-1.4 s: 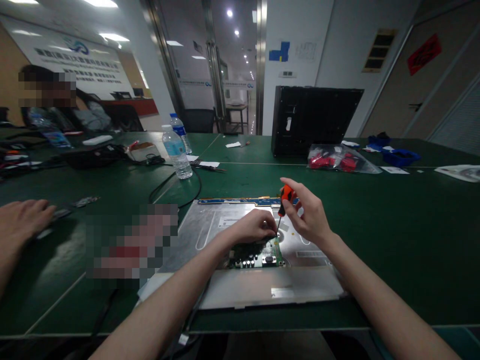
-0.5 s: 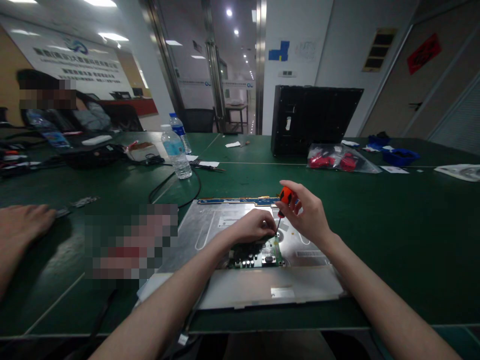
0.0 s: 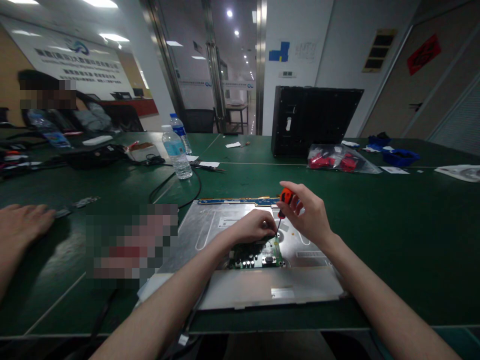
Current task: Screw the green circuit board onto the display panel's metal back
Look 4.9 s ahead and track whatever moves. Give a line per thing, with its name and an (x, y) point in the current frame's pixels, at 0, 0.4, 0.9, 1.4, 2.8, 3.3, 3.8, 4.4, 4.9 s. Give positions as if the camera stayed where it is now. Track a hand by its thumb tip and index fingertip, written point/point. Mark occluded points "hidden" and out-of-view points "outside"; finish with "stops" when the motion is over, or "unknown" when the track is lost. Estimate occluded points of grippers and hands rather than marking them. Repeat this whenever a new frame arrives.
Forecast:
left hand: (272, 234)/(274, 237) (272, 234)/(275, 237) (272, 234)/(274, 237) (272, 234)/(274, 237) (272, 233)/(274, 237) (272, 234)/(274, 237) (272, 233)/(275, 236) (272, 231)/(275, 236) (276, 223)/(275, 236)

